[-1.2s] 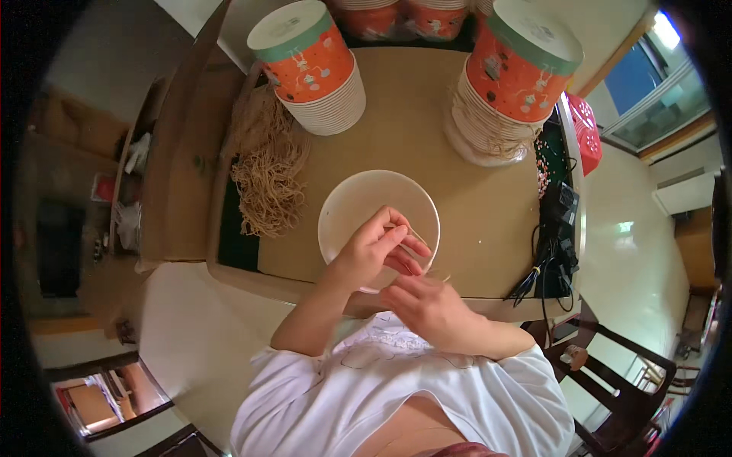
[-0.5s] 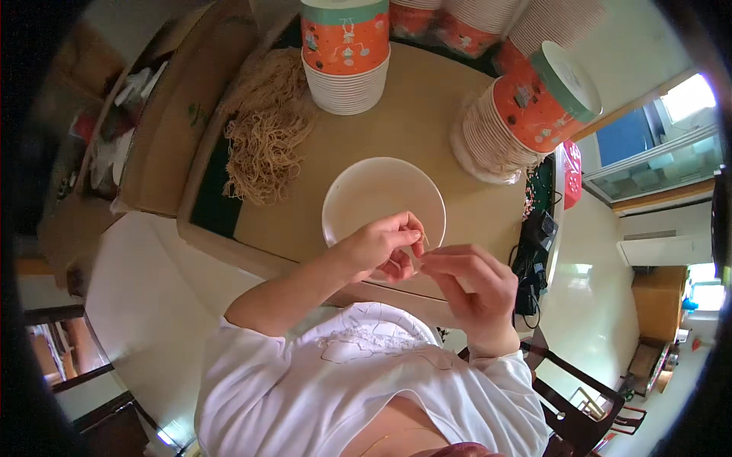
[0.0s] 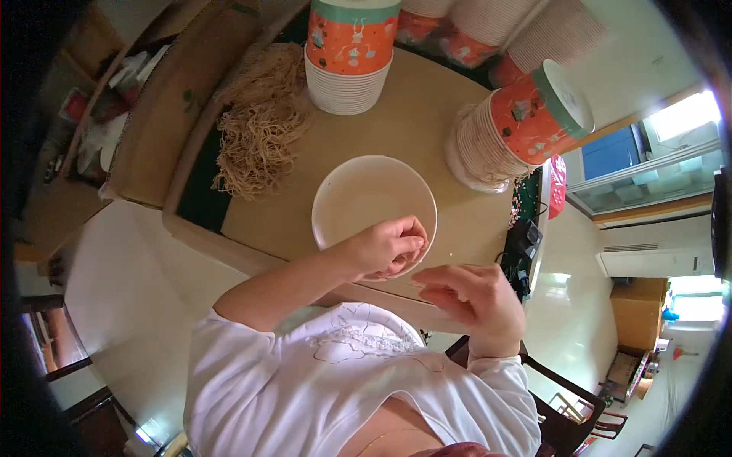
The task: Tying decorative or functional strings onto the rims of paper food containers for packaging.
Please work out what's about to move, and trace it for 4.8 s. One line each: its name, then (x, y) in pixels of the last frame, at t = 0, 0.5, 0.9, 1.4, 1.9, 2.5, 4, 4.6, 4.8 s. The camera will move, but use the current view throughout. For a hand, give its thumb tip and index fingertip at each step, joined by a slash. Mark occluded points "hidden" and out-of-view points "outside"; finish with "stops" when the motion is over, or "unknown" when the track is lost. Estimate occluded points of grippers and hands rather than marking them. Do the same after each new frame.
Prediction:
tan twine string: (416, 254) (379, 276) (377, 279) (379, 283) (377, 278) (383, 247) (382, 247) (375, 247) (374, 246)
left hand: (421, 242)/(423, 245) (427, 236)/(428, 238) (422, 232)/(417, 225) (409, 244)/(407, 238) (410, 241)/(404, 235) (410, 225)/(407, 235) (404, 234)/(403, 239) (401, 223)/(404, 231) (395, 227)/(397, 231)
right hand: (424, 316)/(419, 299) (469, 230)/(478, 214) (426, 236)/(431, 228) (427, 225)/(425, 221) (416, 227)/(414, 222) (414, 233)/(413, 227) (414, 239)/(412, 236) (408, 234)/(414, 231) (407, 240)/(410, 230)

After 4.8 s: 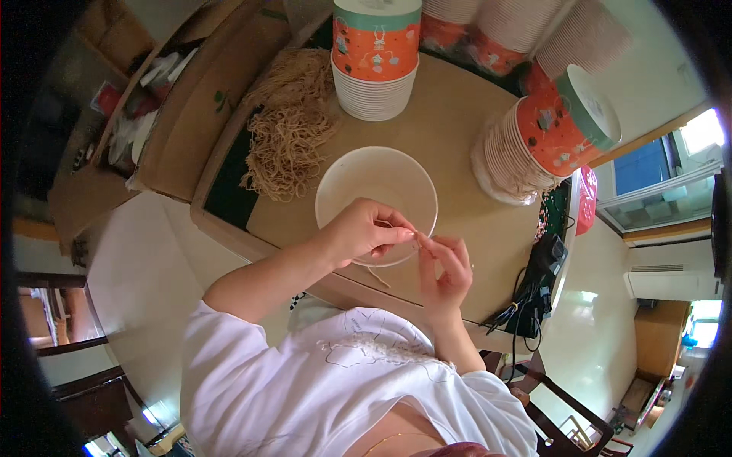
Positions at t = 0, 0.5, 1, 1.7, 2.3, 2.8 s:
tan twine string: (389, 251) (402, 243) (403, 241) (402, 236) (404, 244) (407, 240)
left hand: (410, 234)/(412, 238) (406, 237)/(411, 238) (397, 241)/(400, 239) (393, 236)/(391, 229) (396, 246)/(399, 240) (401, 241)/(406, 232)
right hand: (422, 247)/(425, 237) (415, 248)/(420, 246) (405, 250)/(412, 245) (412, 245)/(414, 246) stops

